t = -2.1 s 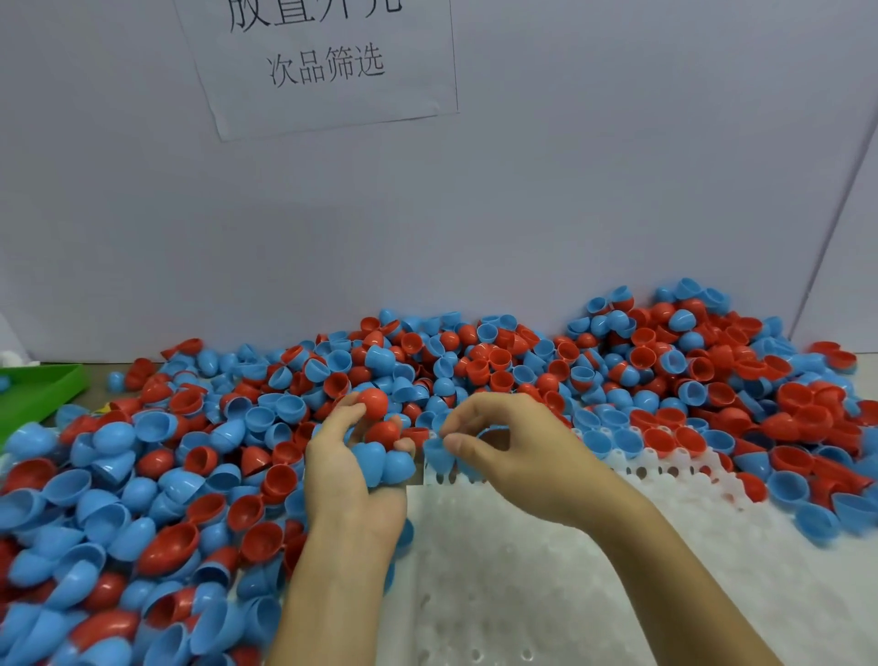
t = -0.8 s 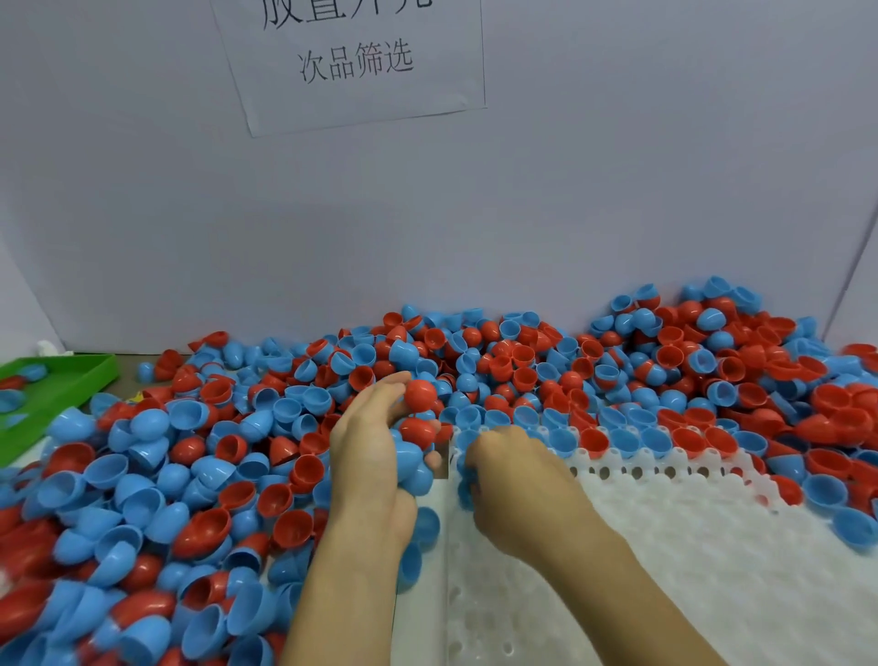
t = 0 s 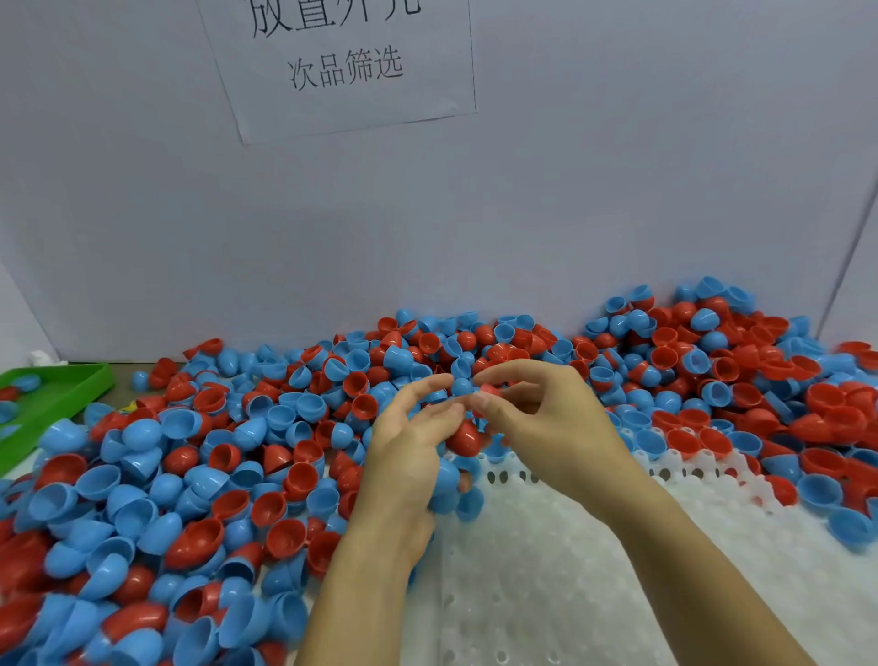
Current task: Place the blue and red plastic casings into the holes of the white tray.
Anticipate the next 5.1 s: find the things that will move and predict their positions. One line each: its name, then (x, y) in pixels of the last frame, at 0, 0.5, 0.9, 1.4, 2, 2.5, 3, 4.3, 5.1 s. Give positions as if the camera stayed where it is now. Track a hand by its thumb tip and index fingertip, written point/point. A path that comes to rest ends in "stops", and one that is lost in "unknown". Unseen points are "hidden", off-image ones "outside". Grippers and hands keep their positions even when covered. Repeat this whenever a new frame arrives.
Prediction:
handful of blue and red casings: (453, 464) (451, 479) (449, 491) (432, 478) (432, 471) (437, 450) (456, 431) hidden hidden
red plastic casing: (486, 395) (493, 371) (493, 404) (497, 471) stops
red plastic casing: (464, 438) (476, 409) (484, 428) (502, 501) stops
blue plastic casing: hidden hidden hidden hidden hidden (510, 355) (505, 401) (531, 470) (531, 470)
blue plastic casing: hidden hidden hidden hidden hidden (487, 377) (495, 412) (539, 498) (539, 498)
blue plastic casing: hidden hidden hidden hidden hidden hidden hidden (504, 406) (567, 470)
blue plastic casing: hidden hidden hidden hidden hidden hidden hidden (476, 405) (576, 495)
left hand: (461, 399)/(465, 377) (470, 381)/(500, 418) (481, 388)/(496, 428) (434, 392)/(456, 410) (428, 409)/(457, 397) (448, 390)/(465, 403) (477, 375)/(485, 398) (471, 400)/(482, 379) (451, 388)/(472, 405)
right hand: (466, 390)/(466, 376) (500, 372)/(482, 346) (484, 408)/(476, 400) (503, 477)/(488, 467) (421, 445)/(410, 424) (516, 348)/(499, 326) (505, 386)/(495, 378) (499, 389)/(491, 397) (577, 483)/(554, 470)

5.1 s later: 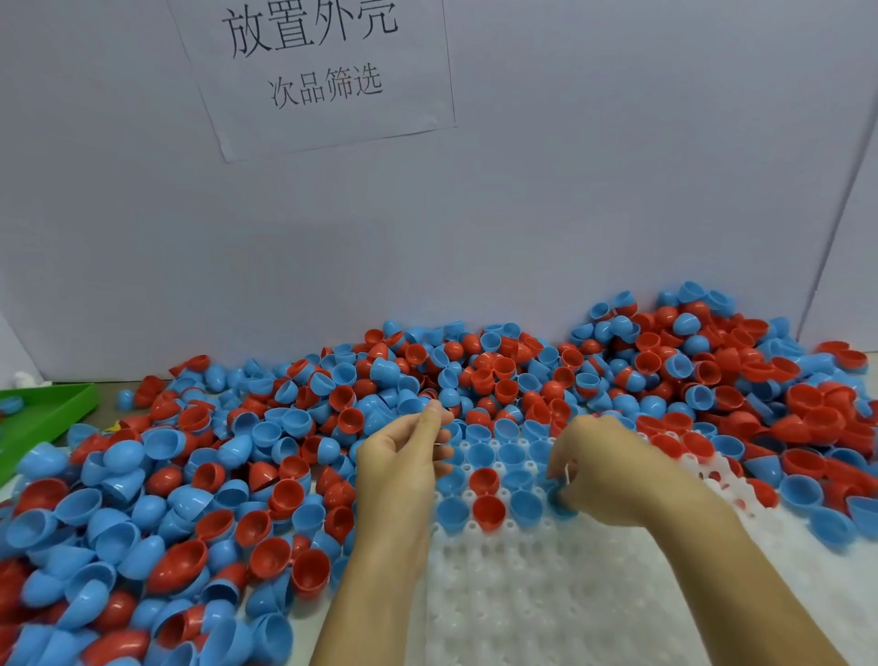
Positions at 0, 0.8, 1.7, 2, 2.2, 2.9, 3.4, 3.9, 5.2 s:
handful of blue and red casings: hidden hidden (460, 340) (415, 323) (406, 321) (377, 444) (388, 455) (349, 468) (397, 461)
red plastic casing: hidden hidden hidden hidden hidden hidden (424, 425) (356, 440) (566, 427)
red plastic casing: hidden hidden hidden hidden hidden hidden (403, 463) (360, 474) (577, 451)
left hand: (435, 401)/(455, 417) (487, 354)/(469, 321) (479, 339)/(463, 334) (416, 300)/(419, 295) (398, 301)/(402, 299) (359, 384)/(383, 397) (366, 417)/(367, 418) (319, 423)/(318, 413) (374, 416)/(374, 409)
right hand: (563, 492)/(540, 479) (551, 442)/(532, 440) (552, 433)/(530, 427) (547, 431)/(526, 424) (536, 433)/(515, 418) (425, 435)/(435, 388) (416, 412)/(400, 405) (346, 446)/(373, 486) (585, 438)/(584, 453)

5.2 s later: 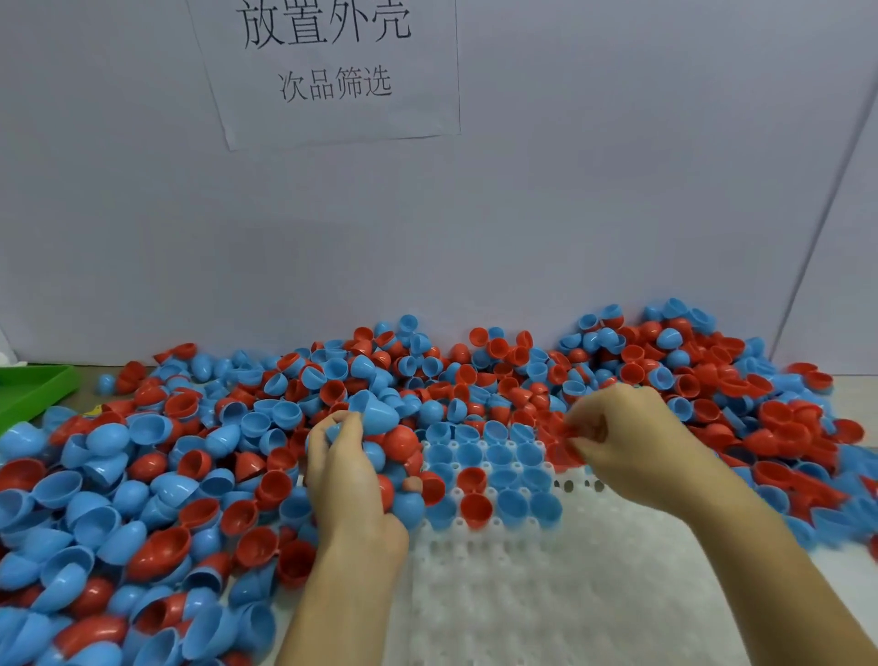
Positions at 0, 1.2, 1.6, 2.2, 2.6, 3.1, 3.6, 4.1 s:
handful of blue and red casings: (388, 456) (450, 469) (436, 468) (432, 461) (421, 455) (418, 457) (409, 461) (434, 471)
red plastic casing: (554, 430) hidden (566, 480) stops
red plastic casing: (564, 453) (581, 509) stops
blue plastic casing: hidden (513, 408) (525, 415) (585, 427) (597, 479) hidden hidden hidden
blue plastic casing: hidden (478, 398) (536, 430) (595, 449) (609, 504) stops
red plastic casing: hidden hidden hidden hidden (456, 453) (456, 451) (516, 435) hidden
left hand: (367, 411)/(369, 404) (455, 406)/(466, 408) (434, 405)/(446, 404) (426, 399)/(446, 401) (400, 388)/(450, 410) (400, 389)/(448, 404) (404, 400)/(431, 408) (433, 404)/(454, 418)
right hand: (572, 442)/(570, 456) (522, 395)/(513, 389) (551, 419)/(556, 418) (598, 428)/(590, 419) (625, 495)/(594, 479) (460, 488)/(451, 433) (514, 421)/(489, 437) (460, 420)/(450, 426)

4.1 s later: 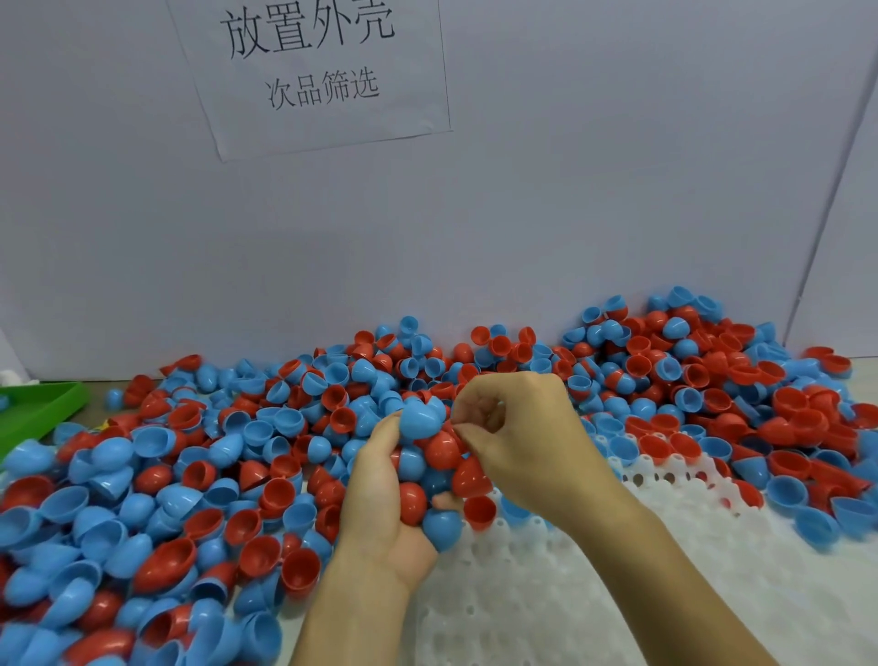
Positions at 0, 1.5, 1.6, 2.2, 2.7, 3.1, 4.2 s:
handful of blue and red casings: (432, 474) (422, 469) (423, 469) (460, 484) (448, 480) (456, 485) (453, 486)
red plastic casing: (469, 477) (656, 502) (658, 502) hidden hidden hidden (658, 503)
blue plastic casing: hidden hidden hidden hidden (504, 389) (555, 414) (674, 471)
blue plastic casing: hidden hidden hidden hidden (478, 406) (480, 410) (694, 500)
blue plastic casing: hidden hidden hidden (469, 431) (443, 421) (460, 431) (456, 429)
left hand: (429, 406)/(451, 419) (413, 408)/(442, 417) (414, 407)/(443, 417) (466, 417)/(476, 412) (449, 409)/(482, 430) (454, 413)/(470, 408) (460, 420)/(471, 415)
right hand: (459, 421)/(449, 427) (662, 488)/(624, 478) (670, 483)/(623, 474) (471, 396)/(463, 416) (505, 387)/(496, 382) (474, 413)/(478, 431) (697, 489)/(659, 468)

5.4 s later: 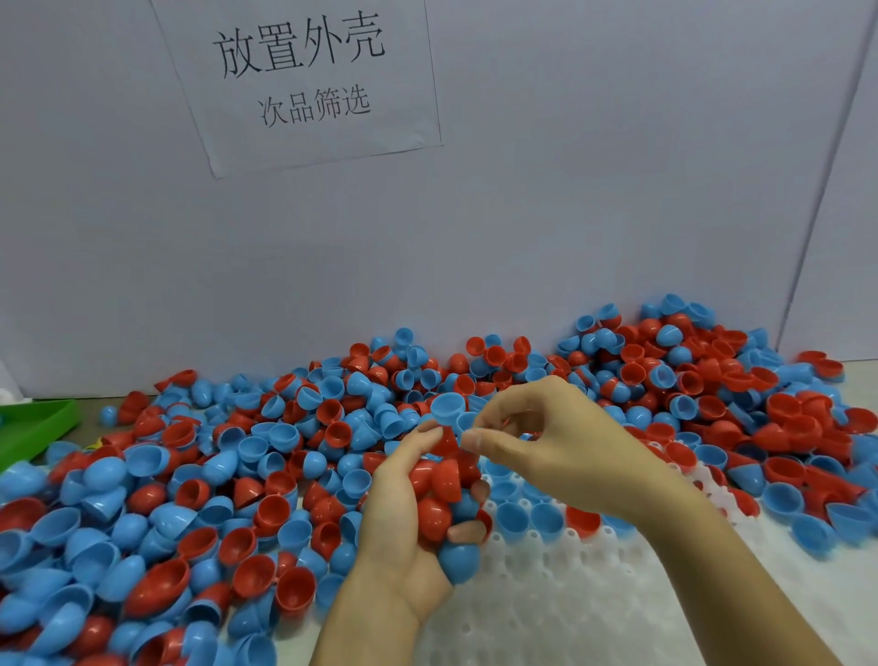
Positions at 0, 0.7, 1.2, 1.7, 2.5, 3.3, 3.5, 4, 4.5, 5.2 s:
handful of blue and red casings: (444, 497) (450, 509) (449, 506) (454, 496) (453, 509) (447, 515) (447, 523) (377, 489) (392, 493) (421, 514)
blue plastic casing: (471, 423) (534, 380) (704, 478) hidden hidden hidden hidden (692, 485) stops
blue plastic casing: (447, 408) (544, 413) (724, 504) stops
red plastic casing: hidden hidden hidden (450, 430) (476, 409) (465, 400) (472, 416) (436, 555) (438, 564) (438, 564)
red plastic casing: hidden hidden hidden hidden (488, 436) (479, 438) (483, 450) (440, 593) (438, 606) (438, 606)
red plastic casing: hidden hidden hidden hidden hidden hidden hidden (371, 454) (395, 455) (482, 434)
red plastic casing: hidden hidden hidden hidden hidden hidden hidden hidden (370, 471) (445, 440)
left hand: (456, 424)/(482, 434) (459, 433)/(457, 422) (460, 435)/(457, 420) (463, 440)/(466, 415) (473, 437)/(474, 390) (471, 431)/(489, 434) (479, 439)/(494, 450) (373, 423)/(384, 424) (396, 430)/(411, 426) (444, 419)/(464, 429)
right hand: (455, 427)/(466, 451) (549, 401)/(531, 389) (724, 490)/(698, 474) (608, 431)/(595, 423) (485, 420)/(482, 417) (485, 417)/(480, 402) (479, 437)/(463, 431) (438, 551)/(449, 550) (409, 462)/(418, 469) (486, 442)/(479, 452)

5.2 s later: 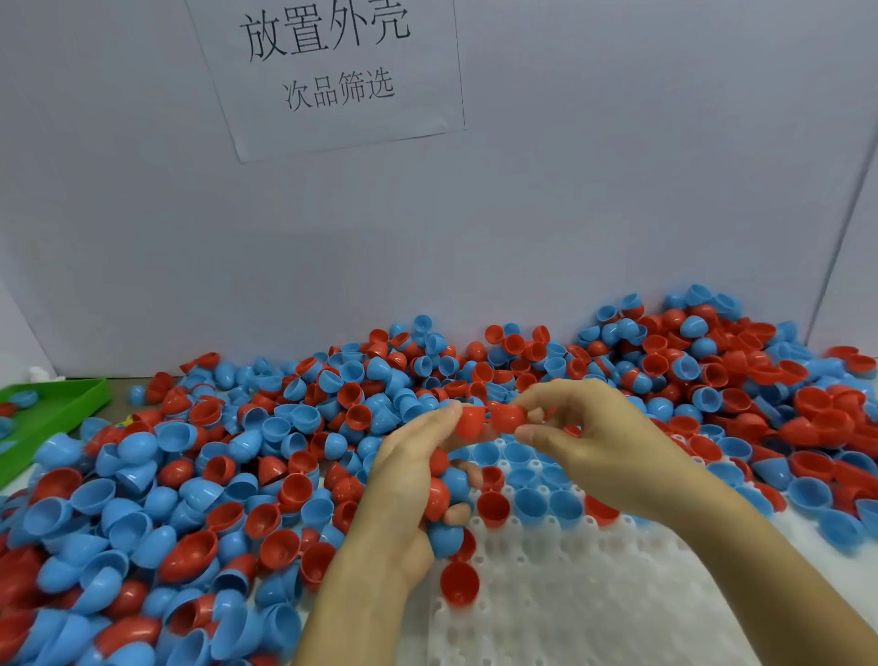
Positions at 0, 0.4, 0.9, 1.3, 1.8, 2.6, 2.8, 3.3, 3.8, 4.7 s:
handful of blue and red casings: (443, 494) (453, 463) (414, 482) (407, 476) (457, 487) (465, 512) (455, 494) (456, 458) hidden hidden
red plastic casing: (506, 417) (517, 417) (492, 506) (493, 541) stops
red plastic casing: (468, 423) (502, 439) (503, 539) (502, 582) stops
red plastic casing: hidden hidden hidden (382, 453) (475, 440) (497, 412) (525, 442) (534, 542) stops
red plastic casing: hidden hidden (410, 484) (401, 481) (442, 439) (503, 442) (533, 474) (545, 582) stops
blue plastic casing: hidden hidden hidden (418, 461) (457, 476) (470, 488) (452, 472) (443, 443) (446, 419) (571, 522)
blue plastic casing: hidden hidden hidden (429, 507) (464, 517) (461, 536) (458, 516) (466, 473) (478, 402) (589, 552)
left hand: (467, 402)/(486, 414) (526, 442)/(516, 416) (409, 392)/(420, 397) (404, 423)/(414, 414) (453, 397)/(491, 416) (501, 410)/(499, 428) (455, 421)/(471, 416) (440, 442)/(437, 396) (446, 412)/(442, 401) (422, 404)/(448, 408)
right hand: (508, 427)/(502, 436) (495, 415)/(500, 438) (489, 512)/(492, 514) (500, 530)/(503, 530) (484, 422)/(459, 423) (491, 419)/(493, 427) (525, 454)/(538, 470) (540, 529)/(540, 524) (480, 424)/(482, 434) (575, 541)/(569, 525)

